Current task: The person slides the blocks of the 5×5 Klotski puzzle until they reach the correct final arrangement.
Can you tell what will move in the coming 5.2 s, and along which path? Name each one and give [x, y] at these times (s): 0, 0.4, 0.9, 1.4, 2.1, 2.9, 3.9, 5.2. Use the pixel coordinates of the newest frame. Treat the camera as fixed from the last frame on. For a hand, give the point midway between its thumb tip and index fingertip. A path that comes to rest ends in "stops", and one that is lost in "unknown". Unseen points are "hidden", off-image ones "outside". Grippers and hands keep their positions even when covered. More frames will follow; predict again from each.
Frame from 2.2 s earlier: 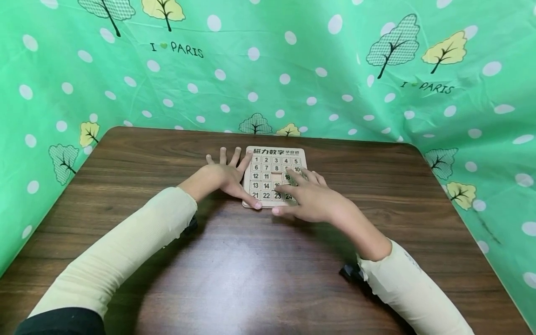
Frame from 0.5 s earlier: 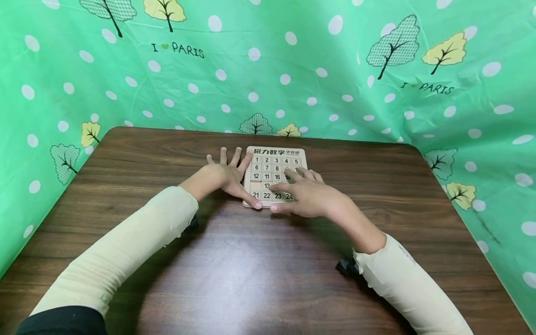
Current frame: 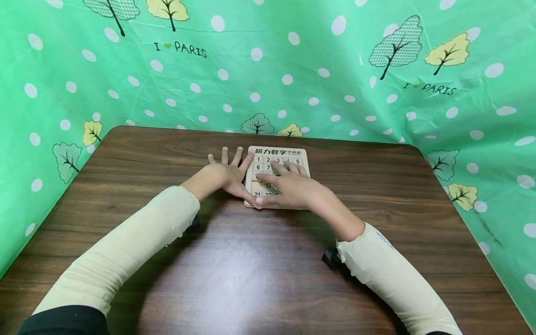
wooden tile number 11: [269, 176] [269, 176] [262, 176] [258, 176] [258, 176] [258, 176] [257, 185] [257, 185]
wooden tile number 12: [258, 177] [258, 180] [258, 185] [258, 185] [258, 185] [269, 180] stops
wooden tile number 13: [269, 186] [269, 186] [269, 186] [268, 185] [269, 176] [269, 176] [259, 176] [258, 176]

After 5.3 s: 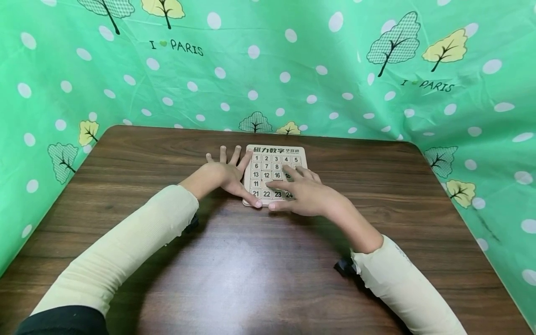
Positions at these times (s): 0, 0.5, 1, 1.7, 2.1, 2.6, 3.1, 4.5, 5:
wooden tile number 12: [266, 175] [266, 175] [267, 175] [277, 176] stops
wooden tile number 13: [256, 174] [256, 174] [256, 174] [256, 174] [265, 175] [267, 175] [267, 175] [266, 185] [266, 184]
wooden tile number 14: [269, 184] [266, 184] [266, 184] [266, 184] [266, 184] [266, 184] [266, 184] [256, 184] [256, 184]
right hand: [276, 195] [284, 188] [277, 189] [277, 187] [271, 188] [264, 196] [270, 192] [274, 198] [282, 188]

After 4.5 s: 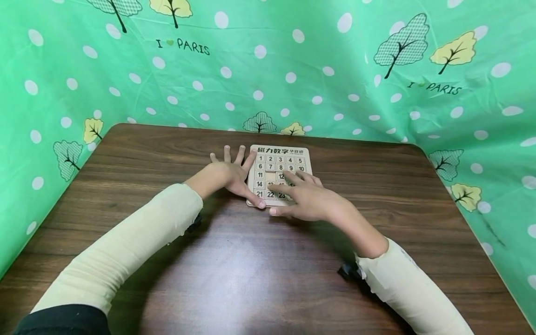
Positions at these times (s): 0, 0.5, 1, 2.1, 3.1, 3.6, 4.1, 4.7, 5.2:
wooden tile number 12: [281, 176] [278, 176] [271, 175] [271, 175] [271, 175] [271, 175] [271, 175] [265, 175] [260, 175]
wooden tile number 13: [271, 185] [270, 185] [270, 185] [279, 186] hidden hidden hidden hidden [282, 186]
wooden tile number 14: [260, 184] [260, 184] [260, 184] [260, 184] [271, 185] stops
right hand: [278, 199] [286, 188] [286, 196] [283, 197] [280, 197] [269, 189] [276, 195] unknown

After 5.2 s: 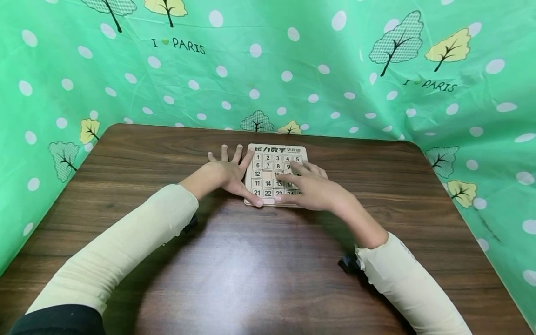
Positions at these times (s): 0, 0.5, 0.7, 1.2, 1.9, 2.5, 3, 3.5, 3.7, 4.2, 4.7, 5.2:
wooden tile number 12: [257, 174] [257, 174] [257, 174] [257, 174] [257, 174] [257, 174] [263, 174] [268, 174] [268, 174] [263, 174] [257, 174] [257, 174]
wooden tile number 13: [279, 184] [279, 183] [279, 182] [279, 174] [279, 174] [279, 174] [279, 174] [279, 174] [279, 174] [279, 174] [274, 174] [268, 174]
wooden tile number 14: [268, 183] [268, 183] [268, 183] [270, 184] [279, 184] stops
wooden tile number 16: [277, 175] [268, 174] [268, 174] [268, 174] [268, 175] [267, 184] stops
right hand: [283, 188] [284, 194] [286, 196] [273, 196] [277, 190] [275, 195] [271, 188] [270, 194] [273, 193] unknown

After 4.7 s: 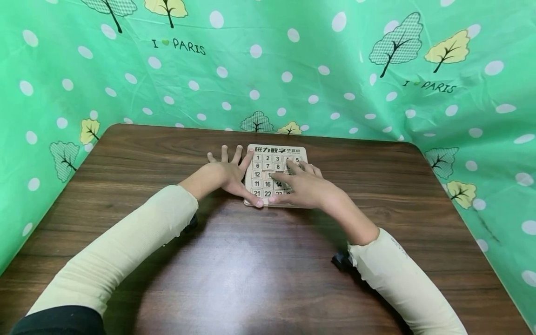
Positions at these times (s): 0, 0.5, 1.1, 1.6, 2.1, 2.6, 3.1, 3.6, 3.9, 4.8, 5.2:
wooden tile number 12: [257, 174] [257, 174] [257, 174] [257, 174] [257, 174] [257, 174] [257, 174] [257, 174] [257, 174] [258, 175] [268, 175]
right hand: [278, 186] [286, 194] [296, 194] [288, 198] [297, 195] [288, 188] [291, 188] unknown

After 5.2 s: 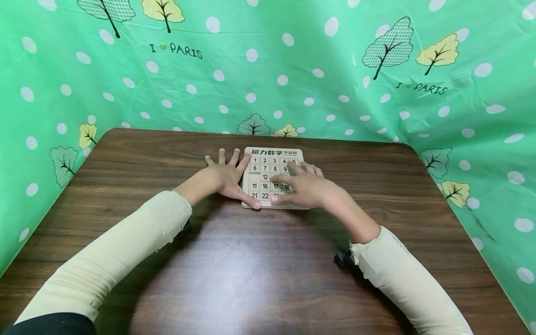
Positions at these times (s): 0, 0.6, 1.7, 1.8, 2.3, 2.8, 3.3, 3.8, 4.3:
right hand: [277, 190] [263, 192] [273, 198] [279, 198] [276, 199] [297, 199] [294, 200] [306, 201] [306, 205]

